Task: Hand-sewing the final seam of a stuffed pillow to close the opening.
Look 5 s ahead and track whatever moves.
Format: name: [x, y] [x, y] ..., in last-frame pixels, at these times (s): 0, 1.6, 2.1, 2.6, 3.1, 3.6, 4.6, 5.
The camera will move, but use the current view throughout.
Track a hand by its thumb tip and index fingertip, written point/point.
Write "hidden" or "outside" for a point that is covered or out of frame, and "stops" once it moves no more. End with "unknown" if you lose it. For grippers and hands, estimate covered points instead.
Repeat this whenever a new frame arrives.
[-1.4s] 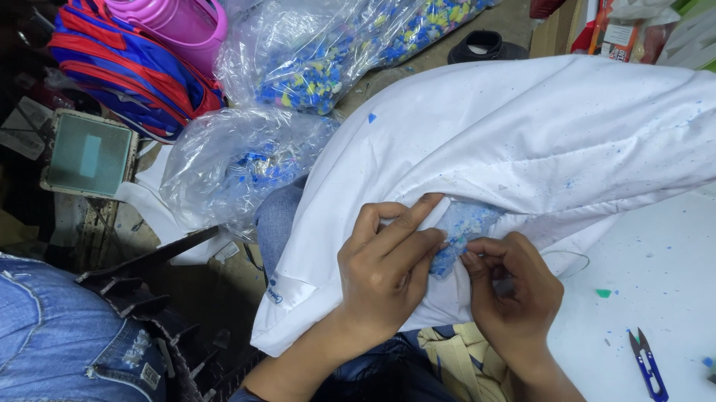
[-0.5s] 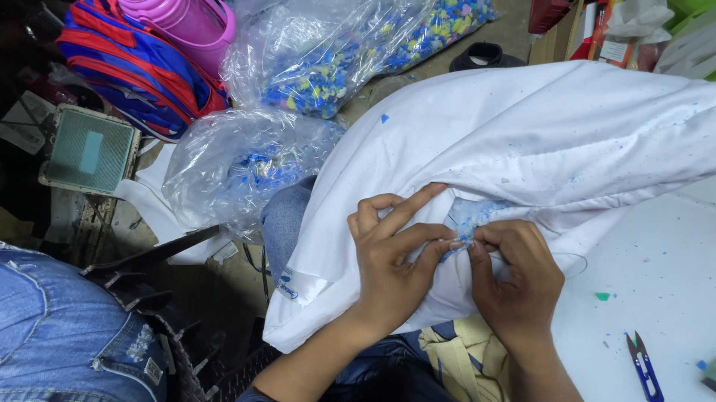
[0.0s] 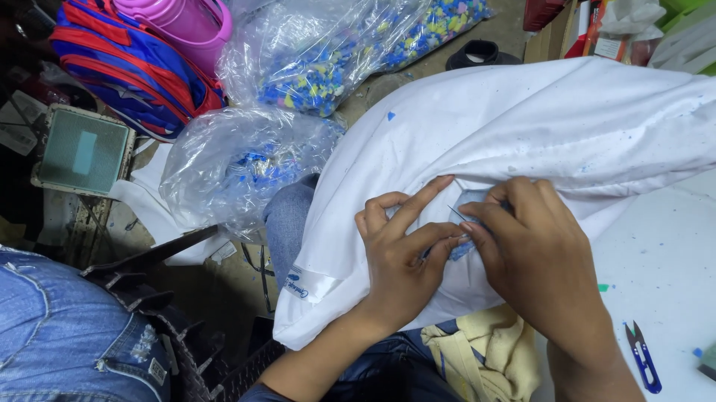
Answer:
white stuffed pillow: [481, 165] [489, 188] [499, 189] [507, 175] [533, 179] [532, 183] [510, 182] [516, 178]
sewing needle with thread: [459, 214] hidden hidden hidden [516, 240] [561, 292] hidden hidden
left hand: [456, 224]/[460, 240] [465, 246]/[454, 260] [470, 250]/[452, 264] [458, 250]/[449, 254] [533, 220]/[522, 228] [505, 235]/[504, 253] [449, 275]/[456, 252] [425, 250]/[441, 244]

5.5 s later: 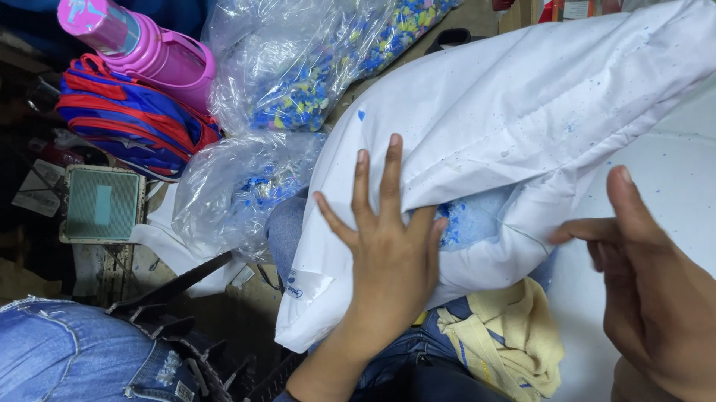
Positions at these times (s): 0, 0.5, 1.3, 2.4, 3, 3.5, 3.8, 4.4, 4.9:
sewing needle with thread: hidden [474, 217] [467, 214] [462, 218] [457, 225] [451, 223] [449, 220] [458, 225] [450, 216]
left hand: [448, 223]/[435, 230] [453, 219]/[447, 230] [450, 221]/[441, 232] [421, 189]/[419, 227] [437, 196]/[433, 220] [428, 201]/[429, 226] [426, 210]/[430, 224] [427, 211]/[428, 220] [433, 213]/[423, 221]
right hand: [611, 256]/[611, 186] [489, 228]/[497, 220] [525, 215]/[490, 217] [477, 214]/[479, 222] [466, 220]/[465, 227] [459, 214]/[460, 222] [460, 206]/[458, 215] [470, 225]/[468, 230] [462, 211]/[459, 216]

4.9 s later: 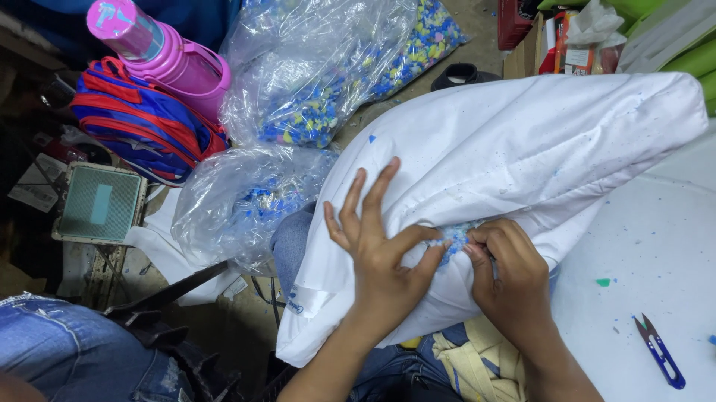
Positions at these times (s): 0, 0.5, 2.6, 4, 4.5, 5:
white stuffed pillow: [475, 179] [467, 166] [492, 200] [498, 166] stops
sewing needle with thread: [463, 243] [457, 226] hidden [484, 244] [481, 244] [471, 242]
left hand: [451, 239]/[440, 246] [436, 222]/[441, 213] [496, 308]/[498, 311] [470, 246]/[454, 261] [470, 246]/[456, 261] [422, 237]/[437, 260]
right hand: [475, 239]/[471, 244] [470, 222]/[466, 227] [700, 382]/[683, 361] [531, 239]/[507, 245] [523, 242]/[497, 245] [496, 237]/[480, 242]

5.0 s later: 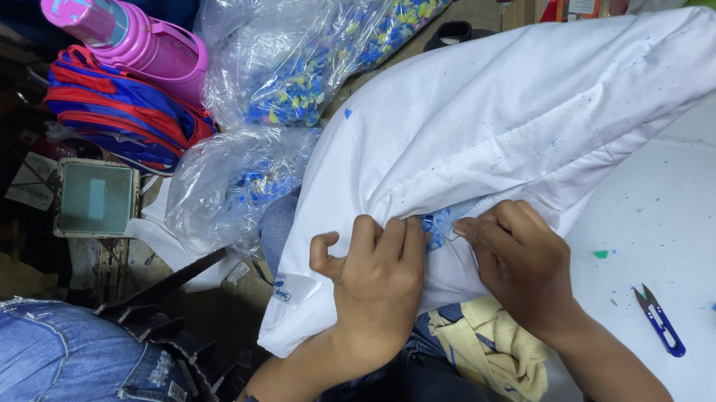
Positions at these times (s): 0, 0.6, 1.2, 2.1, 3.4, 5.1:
white stuffed pillow: [468, 147] [468, 150] [467, 154] [454, 142] [432, 183] [444, 160]
sewing needle with thread: [451, 227] [453, 234] [445, 236] [433, 224] [442, 329] hidden
left hand: [394, 226]/[411, 251] [382, 208]/[413, 224] [404, 215]/[416, 229] [414, 206]/[410, 187] [442, 384]/outside [378, 223]/[392, 223]
right hand: [478, 221]/[460, 227] [470, 232]/[464, 231] [453, 231]/[448, 235] [442, 215]/[441, 219] [479, 400]/[449, 359] [553, 275]/[553, 273]

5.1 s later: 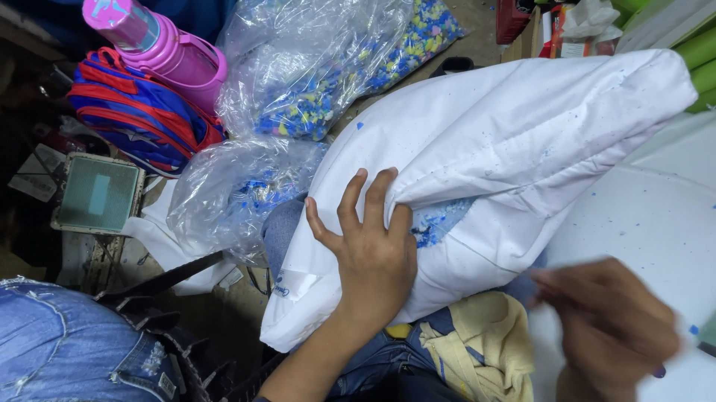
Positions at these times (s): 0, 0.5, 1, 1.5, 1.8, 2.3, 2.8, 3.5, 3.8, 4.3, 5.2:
white stuffed pillow: [456, 165] [453, 160] [448, 159] [450, 157] [449, 156] [446, 154] [452, 153] [451, 157] [449, 156] [445, 153] [446, 150]
sewing needle with thread: hidden [455, 232] [454, 233] [451, 239] [452, 239] [448, 238] [451, 229] [446, 245] [438, 246] [432, 238] [427, 228]
left hand: [390, 223]/[403, 223] [442, 237]/[430, 234] [433, 237]/[430, 246] [432, 237]/[426, 243] [431, 235]/[425, 243] [430, 230]/[421, 245] [391, 208]/[402, 217] [404, 226]/[411, 236] [410, 229]/[416, 243] [414, 228]/[418, 238] [410, 209]/[414, 224]
right hand: [547, 283]/[548, 279] [490, 256]/[467, 235] [485, 254]/[470, 241] [486, 256]/[468, 244] [487, 254]/[470, 245] [466, 244]/[457, 242] [465, 242]/[457, 239] [456, 243]/[454, 243] [449, 239]/[446, 241] [447, 229]/[444, 233] [442, 222]/[444, 227]

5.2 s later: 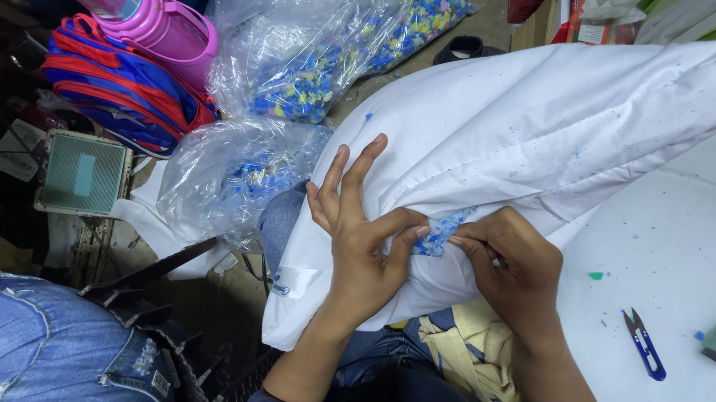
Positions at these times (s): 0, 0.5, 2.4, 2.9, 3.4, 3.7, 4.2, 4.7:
white stuffed pillow: [473, 156] [477, 157] [480, 176] [478, 169] [469, 164] stops
sewing needle with thread: [441, 236] [406, 221] hidden [473, 245] [466, 250] [451, 244] [453, 247] [449, 250]
left hand: [426, 219]/[429, 235] [391, 219]/[404, 243] [465, 305]/[447, 271] [457, 250]/[429, 264] [445, 249]/[428, 265] [440, 244]/[427, 253] [397, 224]/[418, 226] [410, 231]/[413, 248]
right hand: [457, 229]/[459, 235] [457, 253]/[474, 230] unknown

